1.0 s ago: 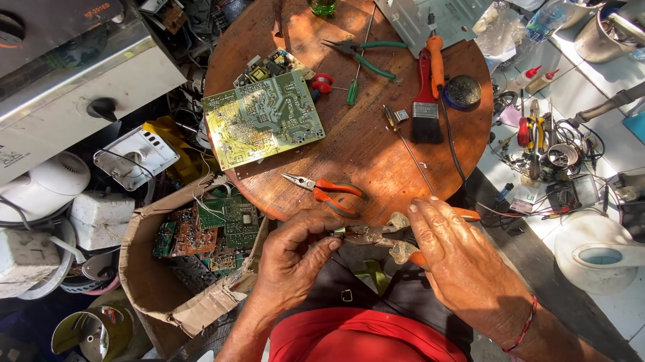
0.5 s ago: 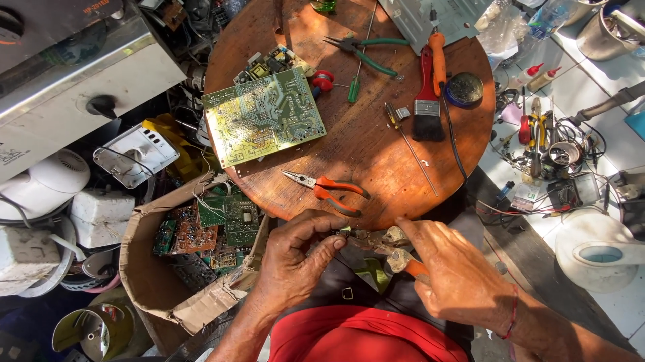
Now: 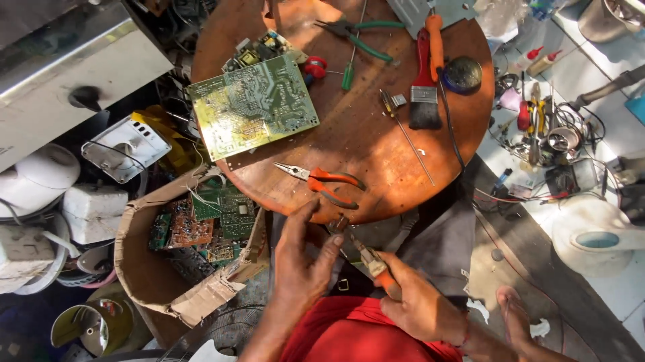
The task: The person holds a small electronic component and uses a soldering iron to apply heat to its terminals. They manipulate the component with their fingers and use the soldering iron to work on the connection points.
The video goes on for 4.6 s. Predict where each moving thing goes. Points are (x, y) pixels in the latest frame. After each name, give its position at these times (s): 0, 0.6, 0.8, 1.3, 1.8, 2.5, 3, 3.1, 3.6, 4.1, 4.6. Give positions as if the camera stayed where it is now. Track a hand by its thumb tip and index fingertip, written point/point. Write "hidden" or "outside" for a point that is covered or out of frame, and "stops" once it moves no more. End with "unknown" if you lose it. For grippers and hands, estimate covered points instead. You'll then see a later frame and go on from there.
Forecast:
small electronic component with metal pins: (341, 223) (381, 209) (380, 210) (308, 236) (318, 233) (336, 227) (329, 219) (332, 224) (333, 233) (305, 206) (311, 210)
large pliers with taped orange handles: (377, 268) (404, 278) (406, 277) (427, 271) (421, 283) (402, 275) (396, 280) (394, 285) (381, 286) (366, 260) (345, 247)
left hand: (338, 241)/(319, 204) (429, 266)/(407, 262) (420, 257)/(409, 259) (374, 285)/(376, 278) (302, 260)/(308, 241) (330, 234)/(328, 220) (325, 229)/(322, 222) (325, 230)/(321, 225) (322, 239)/(321, 224) (312, 216)/(305, 210) (313, 224)/(308, 214)
right hand: (383, 301)/(367, 258) (394, 309)/(384, 288) (366, 326)/(359, 301) (414, 321)/(405, 285) (414, 330)/(409, 281) (390, 313)/(382, 278) (384, 318)/(376, 288) (382, 323)/(376, 295) (372, 313)/(384, 258) (361, 293)/(361, 272) (348, 277)/(354, 242)

